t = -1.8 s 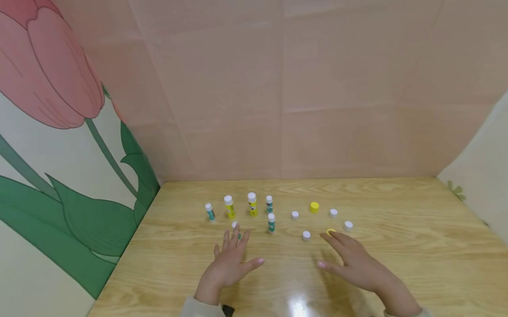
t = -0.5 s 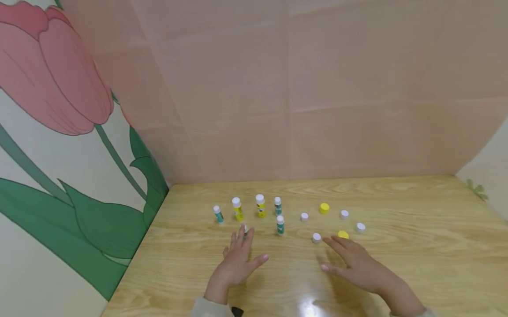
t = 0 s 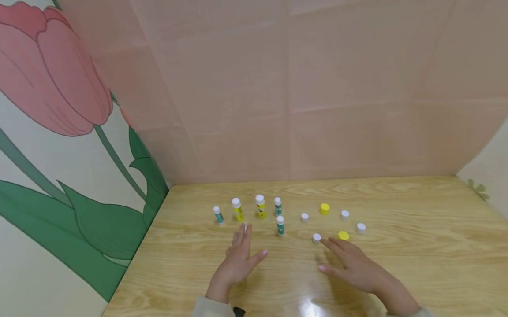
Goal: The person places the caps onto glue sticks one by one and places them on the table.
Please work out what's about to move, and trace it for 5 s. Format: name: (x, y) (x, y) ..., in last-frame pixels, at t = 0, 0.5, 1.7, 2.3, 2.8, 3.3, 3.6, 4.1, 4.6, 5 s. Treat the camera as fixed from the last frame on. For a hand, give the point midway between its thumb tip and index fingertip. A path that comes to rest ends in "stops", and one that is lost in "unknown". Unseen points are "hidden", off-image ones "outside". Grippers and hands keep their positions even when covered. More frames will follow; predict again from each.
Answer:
teal glue stick: (245, 231) (245, 231) (245, 231) (245, 231) (245, 231) (245, 231) (245, 231) (249, 236) (250, 237) (251, 239)
small white cap: (317, 238) (317, 238) (317, 238) (317, 238) (317, 238) (317, 238) (317, 238) (316, 243) (315, 248) (318, 252)
right hand: (334, 253) (330, 252) (328, 248) (326, 247) (325, 246) (321, 243) (319, 241) (319, 245) (323, 250) (326, 253)

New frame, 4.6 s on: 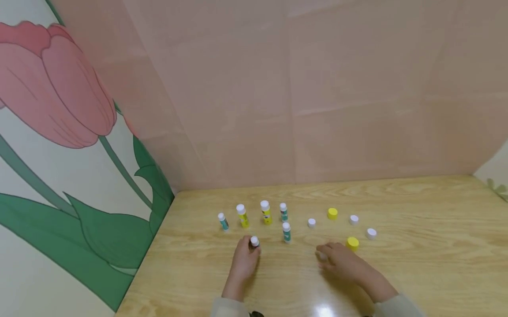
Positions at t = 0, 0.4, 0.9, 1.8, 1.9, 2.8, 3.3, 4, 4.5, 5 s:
teal glue stick: (256, 245) (257, 247) (256, 249) (258, 248) (258, 249) (265, 253) (268, 253) (271, 255) (273, 257) (275, 259)
left hand: (271, 244) (273, 248) (272, 248) (273, 243) (274, 244) (282, 251) (285, 252) (289, 255) (291, 256) (293, 258)
right hand: (331, 258) (334, 261) (338, 265) (338, 264) (339, 262) (338, 256) stops

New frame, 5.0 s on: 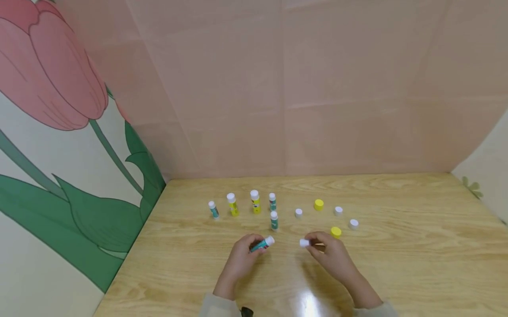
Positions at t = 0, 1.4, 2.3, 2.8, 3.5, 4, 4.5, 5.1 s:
teal glue stick: (262, 245) (267, 250) (269, 251) (271, 253) (272, 255) (274, 255) stops
small white cap: (304, 243) (301, 246) (298, 249) (296, 250) (295, 252) stops
left hand: (279, 244) (284, 250) (287, 252) (288, 253) (290, 256) (292, 257) stops
right hand: (319, 245) (315, 248) (312, 251) (310, 252) (309, 253) stops

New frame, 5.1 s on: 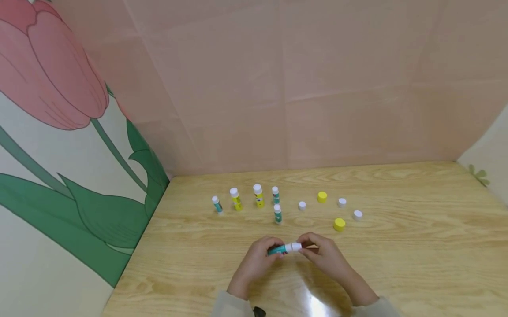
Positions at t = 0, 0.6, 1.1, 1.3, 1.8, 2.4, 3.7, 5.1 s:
teal glue stick: (279, 250) (280, 251) (280, 253) (280, 253) (281, 253) (281, 255) (282, 257) (281, 263)
small white cap: (297, 247) (296, 249) (295, 250) (295, 250) (295, 252) (294, 254) (294, 256) (292, 261)
left hand: (298, 251) (298, 252) (299, 254) (299, 254) (299, 255) (300, 255) (301, 257) (297, 267)

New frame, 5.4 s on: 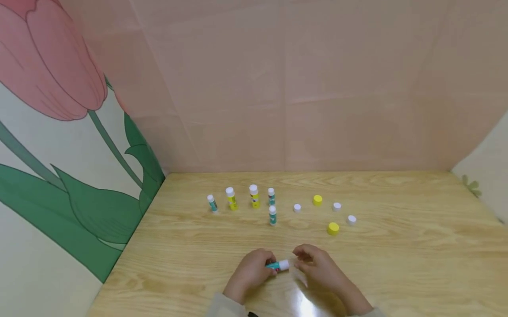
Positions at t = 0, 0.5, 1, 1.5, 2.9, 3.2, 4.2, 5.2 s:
left hand: (290, 270) (289, 271) (289, 270) (289, 268) (265, 245) (260, 242) (246, 227) (235, 216)
right hand: (306, 258) (310, 256) (316, 254) (325, 253) (353, 243) (354, 240) (359, 231) (360, 226)

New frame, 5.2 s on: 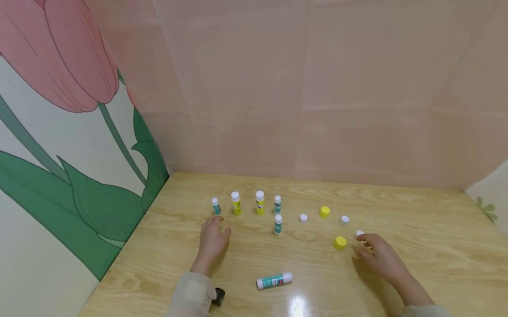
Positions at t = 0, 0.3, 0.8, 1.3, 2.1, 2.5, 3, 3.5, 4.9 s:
small white cap: (360, 234) (360, 234) (360, 234) (360, 234) (360, 234) (359, 236) (359, 236) (359, 237) (364, 246)
left hand: (239, 222) (238, 220) (234, 218) (231, 215) (228, 211) (229, 209) (229, 208) (230, 207) (229, 211)

